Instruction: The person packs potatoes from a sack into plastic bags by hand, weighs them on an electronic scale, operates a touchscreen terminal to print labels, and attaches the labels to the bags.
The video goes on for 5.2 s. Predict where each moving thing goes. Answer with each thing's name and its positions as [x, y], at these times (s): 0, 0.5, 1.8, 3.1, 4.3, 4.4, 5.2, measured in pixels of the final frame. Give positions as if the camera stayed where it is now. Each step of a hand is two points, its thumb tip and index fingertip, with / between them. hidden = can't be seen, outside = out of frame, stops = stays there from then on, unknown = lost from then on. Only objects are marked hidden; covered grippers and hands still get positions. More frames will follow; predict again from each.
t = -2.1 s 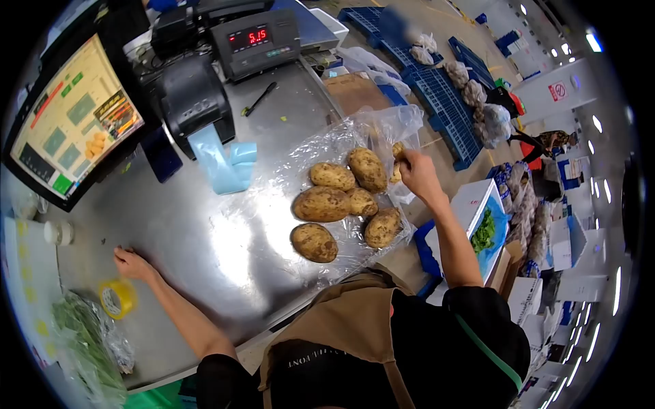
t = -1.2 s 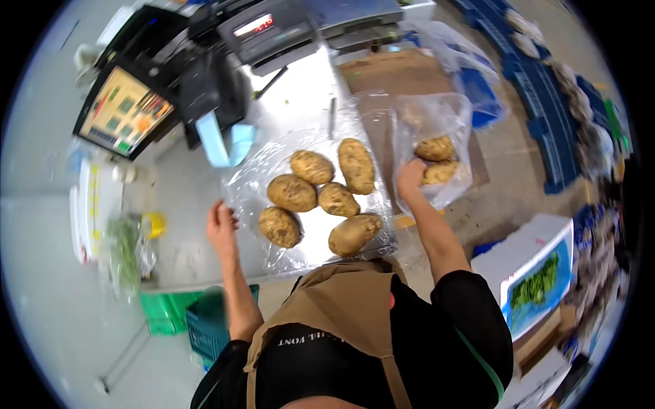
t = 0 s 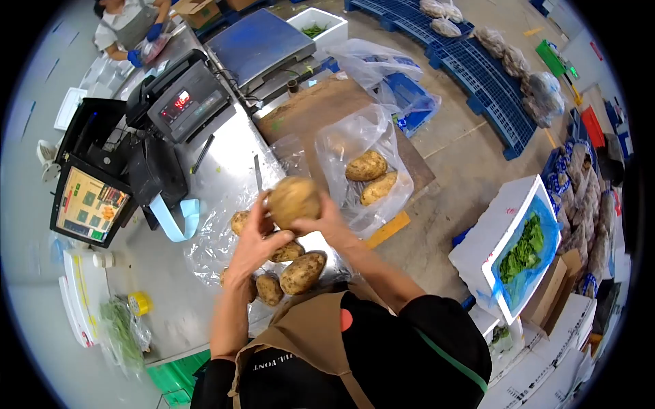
large oval potato: [294, 201] [349, 176] hidden hidden hidden hidden hidden
left hand: [293, 232]/[271, 194] [253, 239]/[254, 238] [152, 289]/[156, 284] [129, 281]/[132, 280] [129, 281]/[131, 279] [128, 281]/[131, 280] [126, 238]/[133, 238]
right hand: [295, 222]/[299, 187] [337, 180]/[350, 168] [162, 259]/[151, 248] [111, 261]/[102, 255] [160, 267]/[151, 257] [165, 263]/[156, 250] [347, 220]/[384, 211]

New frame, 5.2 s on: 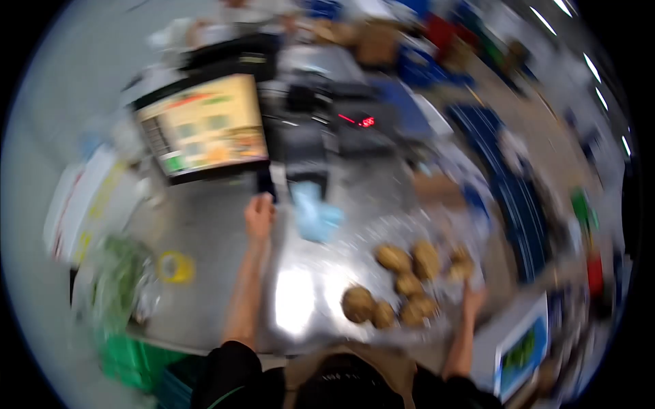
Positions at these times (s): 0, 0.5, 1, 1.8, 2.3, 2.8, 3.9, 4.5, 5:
translucent plastic bag of potatoes: [457, 256] [457, 256] [499, 246] [478, 253] [480, 255] [481, 253] [466, 256] [459, 253] [460, 255]
left hand: [268, 198]/[273, 203] [481, 241]/[488, 218] [506, 201]/[508, 204] [484, 221]/[480, 226] [491, 227]/[490, 229] [494, 222]/[497, 228] [467, 225]/[465, 223] [464, 217]/[464, 208] [304, 208]/[294, 204]
right hand: [465, 280]/[483, 282] [476, 285]/[483, 295] [532, 265]/[528, 260] [509, 264]/[504, 260] [488, 267]/[489, 272] [507, 263]/[501, 256] [478, 261]/[482, 262] [476, 261]/[478, 260] [382, 218]/[382, 207]

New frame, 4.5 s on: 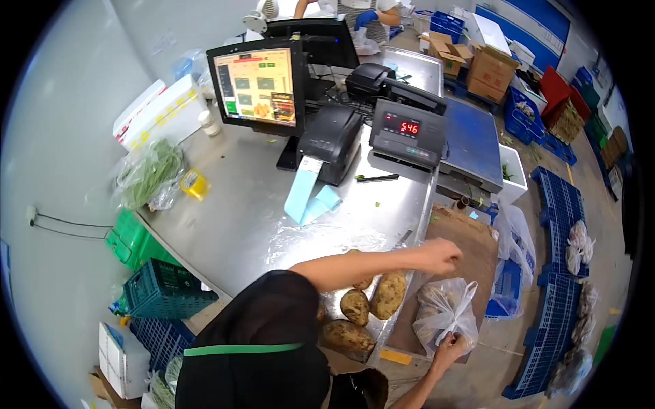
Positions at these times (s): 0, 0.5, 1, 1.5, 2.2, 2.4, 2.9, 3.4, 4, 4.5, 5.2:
white printed label: [310, 165] [310, 165] [307, 161] [312, 147] [444, 317] [463, 346] hidden hidden hidden hidden hidden
left hand: [451, 268]/[459, 259] [299, 177]/[298, 172] [300, 171]/[305, 167] [300, 184]/[307, 177] [266, 213]/[269, 213] [234, 228]/[237, 226] [186, 284]/[187, 282] [209, 278]/[204, 272] [199, 275]/[200, 274] [181, 267]/[182, 262] [186, 280]/[185, 272]
right hand: [451, 333]/[455, 334] [340, 209]/[344, 199] [306, 169]/[307, 166] [311, 152]/[314, 152] [464, 351]/[464, 355] [453, 338]/[464, 341] [444, 353]/[455, 351] [350, 376]/[354, 375] [346, 368]/[348, 371] [409, 367]/[417, 369] [292, 296]/[297, 288]

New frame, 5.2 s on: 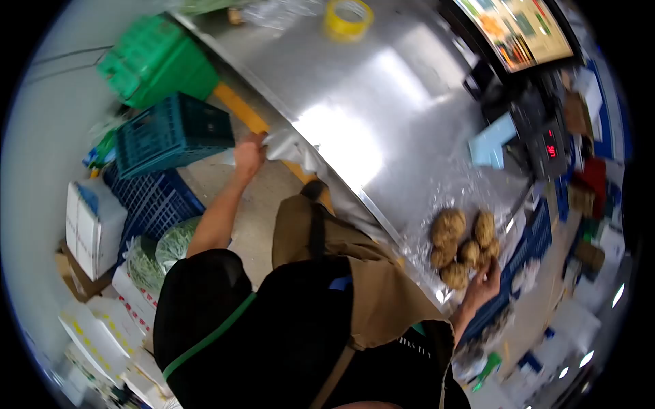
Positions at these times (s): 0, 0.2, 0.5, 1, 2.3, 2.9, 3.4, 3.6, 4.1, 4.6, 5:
empty translucent plastic bag: hidden hidden [375, 233] [367, 245] [378, 288] [366, 278] [364, 254] [362, 247] [351, 238] [390, 327] [422, 365]
left hand: [266, 148]/[266, 135] [301, 175]/[304, 162] [360, 228]/[366, 219] [362, 238]/[358, 233] [377, 296]/[365, 293] [382, 260]/[379, 261] [379, 238]/[377, 241] [382, 224]/[380, 226] [312, 203]/[313, 200] [380, 319]/[379, 314] [423, 364]/[428, 362]
right hand: [488, 263]/[493, 258] [449, 276]/[454, 269] [413, 301]/[416, 294] [404, 344]/[408, 340] [381, 267]/[382, 262] [370, 262]/[371, 258] [377, 246]/[378, 250] [381, 251]/[383, 255] [389, 253]/[393, 255] [385, 326]/[393, 314] [411, 351]/[413, 347]

